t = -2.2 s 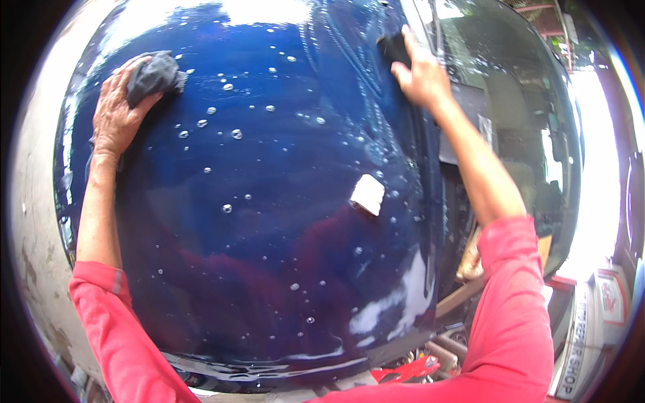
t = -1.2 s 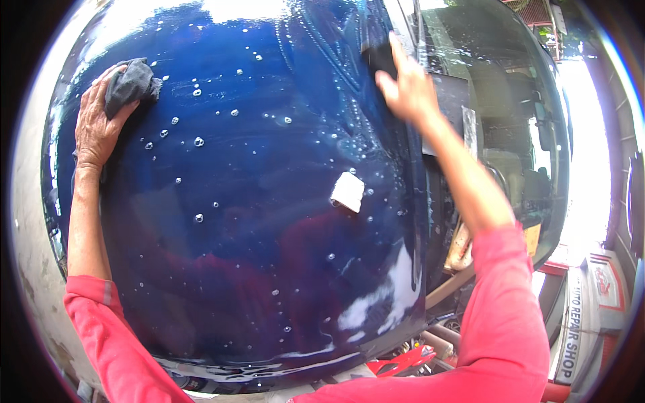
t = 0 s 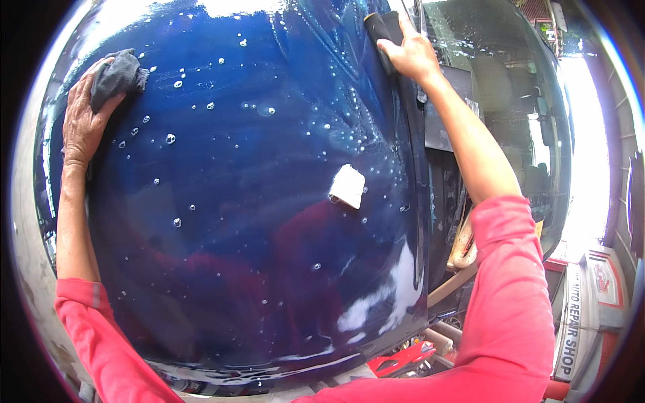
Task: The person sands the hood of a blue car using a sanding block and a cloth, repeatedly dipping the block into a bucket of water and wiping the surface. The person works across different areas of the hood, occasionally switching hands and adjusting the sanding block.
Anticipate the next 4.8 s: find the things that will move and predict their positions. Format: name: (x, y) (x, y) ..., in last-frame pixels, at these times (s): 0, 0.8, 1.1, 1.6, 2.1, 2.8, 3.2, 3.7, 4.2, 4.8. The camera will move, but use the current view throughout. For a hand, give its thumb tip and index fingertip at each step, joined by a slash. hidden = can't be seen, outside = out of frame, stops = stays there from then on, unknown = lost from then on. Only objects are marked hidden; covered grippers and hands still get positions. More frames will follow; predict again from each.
gray cloth: (118, 78) (294, 97) (360, 30) (361, 119) (204, 272) (295, 344) (278, 352) stops
black sanding block: (384, 36) (418, 164) (423, 161) (423, 155) (413, 137) (365, 352) (320, 398) outside outside outside
black sandpaper with yellow backing: (384, 36) (419, 161) (423, 158) (423, 153) (414, 135) (365, 351) (321, 397) outside outside outside
left hand: (112, 92)/(107, 60) (286, 119)/(289, 79) (371, 43)/(367, 21) (357, 130)/(373, 103) (229, 287)/(193, 277) (308, 363)/(290, 348) outside/(300, 392) outside outside outside
right hand: (381, 52)/(400, 15) (408, 164)/(444, 147) (410, 164)/(447, 146) (412, 158)/(449, 142) (403, 140)/(436, 128) (358, 367)/(369, 342) (333, 399)/(328, 370) outside/(377, 390) outside outside

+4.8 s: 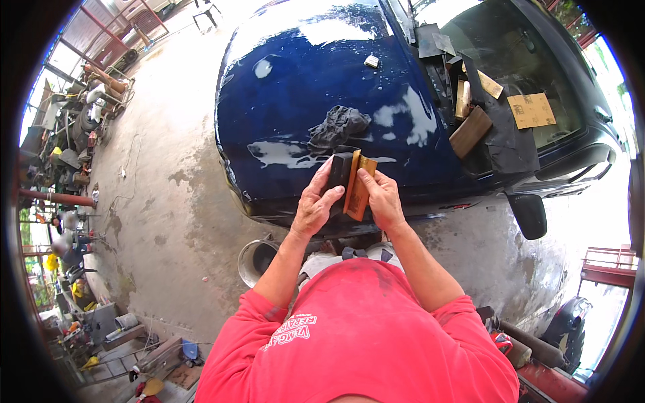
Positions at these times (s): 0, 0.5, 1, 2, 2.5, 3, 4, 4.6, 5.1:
black sanding block: (341, 179) (355, 178) (338, 180) (395, 169) (404, 171) (402, 169) (261, 266) (276, 273) (298, 132)
black sandpaper with yellow backing: (358, 184) (376, 181) (392, 166) (407, 162) (412, 167) (402, 169) (261, 266) (276, 273) (298, 132)
left hand: (338, 188)/(334, 161) (348, 188)/(342, 158) (321, 172)/(334, 164) (398, 168)/(397, 167) (411, 166)/(375, 145) (398, 163)/(389, 151) (268, 267)/(250, 265) (277, 271)/(270, 272) (300, 146)/(283, 124)
right hand: (362, 171)/(354, 167) (381, 154)/(378, 157) (402, 145)/(398, 152) (420, 147)/(416, 156) (425, 149)/(429, 163) (411, 155)/(400, 148) (346, 145)/(355, 113) (344, 146)/(355, 117) (386, 139)/(393, 104)

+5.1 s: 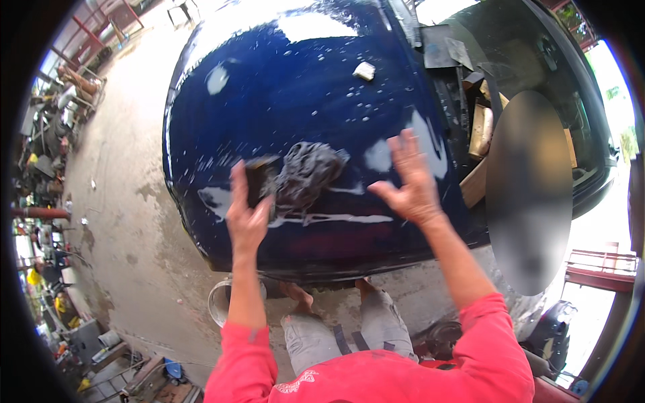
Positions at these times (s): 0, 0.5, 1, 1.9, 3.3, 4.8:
black sanding block: (259, 181) (359, 62) (360, 57) (378, 26) (372, 13) (371, 8)
black sandpaper with yellow backing: (259, 181) (359, 62) (360, 57) (378, 26) (372, 13) (371, 8)
left hand: (263, 201)/(237, 172) (354, 73)/(353, 45) (365, 54)/(345, 30) (374, 33)/(373, 10) (370, 24)/(367, 3) (369, 17)/outside
right hand: (381, 190)/(395, 144) (541, 111)/(558, 103) (531, 99)/(548, 97) (511, 85)/(518, 75) stops

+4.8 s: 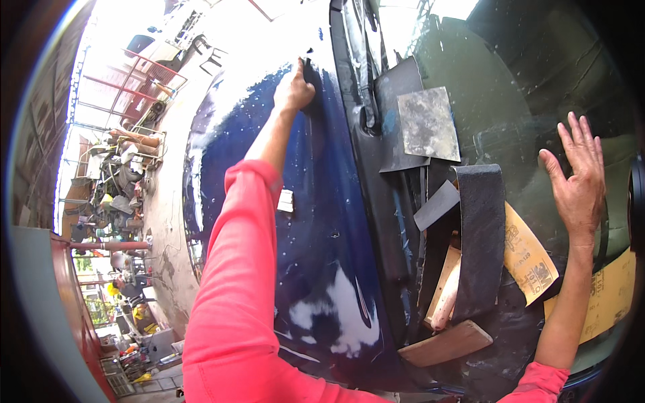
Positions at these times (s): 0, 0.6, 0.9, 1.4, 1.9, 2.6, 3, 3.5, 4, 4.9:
black sanding block: (307, 74) (312, 126) (306, 71) (308, 71) (307, 81) (314, 143) (318, 130) (316, 136) (315, 150) (312, 107)
black sandpaper with yellow backing: (307, 74) (312, 126) (306, 71) (308, 71) (307, 81) (314, 143) (318, 130) (316, 136) (315, 150) (312, 107)
left hand: (307, 90)/(296, 61) (309, 138)/(301, 99) (306, 91)/(298, 61) (307, 85)/(297, 57) (305, 99)/(298, 66) (312, 154)/(297, 113) (316, 140)/(301, 102) (309, 147)/(302, 104) (307, 157)/(300, 113) (309, 121)/(301, 82)

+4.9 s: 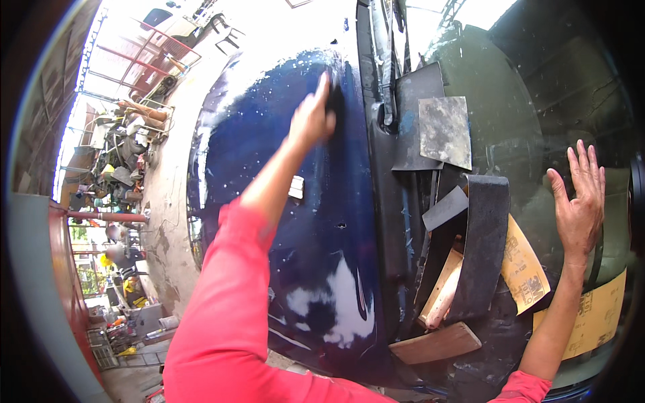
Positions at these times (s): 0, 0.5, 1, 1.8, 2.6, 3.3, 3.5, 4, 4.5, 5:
black sanding block: (332, 98) (332, 96) (332, 102) (332, 62) (351, 148) (349, 54) (349, 115) (349, 143) stops
black sandpaper with yellow backing: (332, 98) (332, 96) (332, 102) (332, 62) (351, 148) (349, 54) (349, 115) (349, 143) stops
left hand: (327, 112)/(324, 72) (326, 116)/(323, 75) (331, 116)/(317, 78) (326, 79)/(324, 49) (351, 160)/(347, 111) (349, 62)/(339, 35) (346, 131)/(337, 87) (339, 159)/(342, 112) (343, 153)/(345, 104) (351, 156)/(345, 110)

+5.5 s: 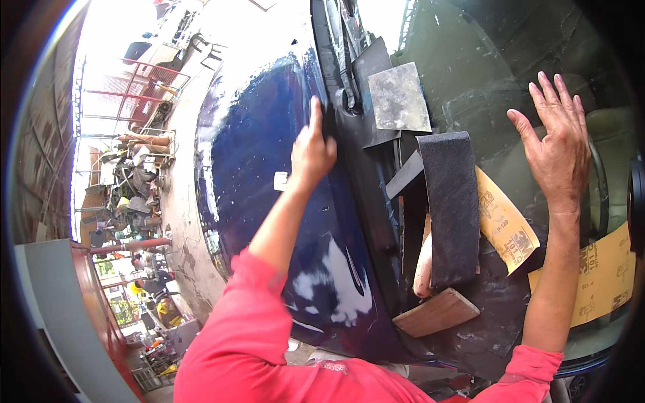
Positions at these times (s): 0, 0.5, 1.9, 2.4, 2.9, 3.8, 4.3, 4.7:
black sanding block: (324, 121) (318, 107) (297, 64) (296, 70) (300, 72) (281, 72) (298, 111) (305, 109)
black sandpaper with yellow backing: (324, 121) (318, 107) (297, 64) (296, 70) (300, 72) (281, 72) (298, 111) (305, 109)
left hand: (322, 133)/(309, 93) (318, 121)/(307, 82) (296, 73)/(281, 52) (297, 85)/(283, 59) (298, 83)/(290, 55) (281, 75)/(274, 53) (299, 124)/(285, 92) (304, 121)/(291, 89)
right hand: (521, 113)/(540, 85) (523, 114)/(540, 87) (534, 115)/(545, 84) (532, 115)/(543, 85) (535, 115)/(544, 83) (499, 107)/(523, 83) (551, 90)/(552, 74) unknown

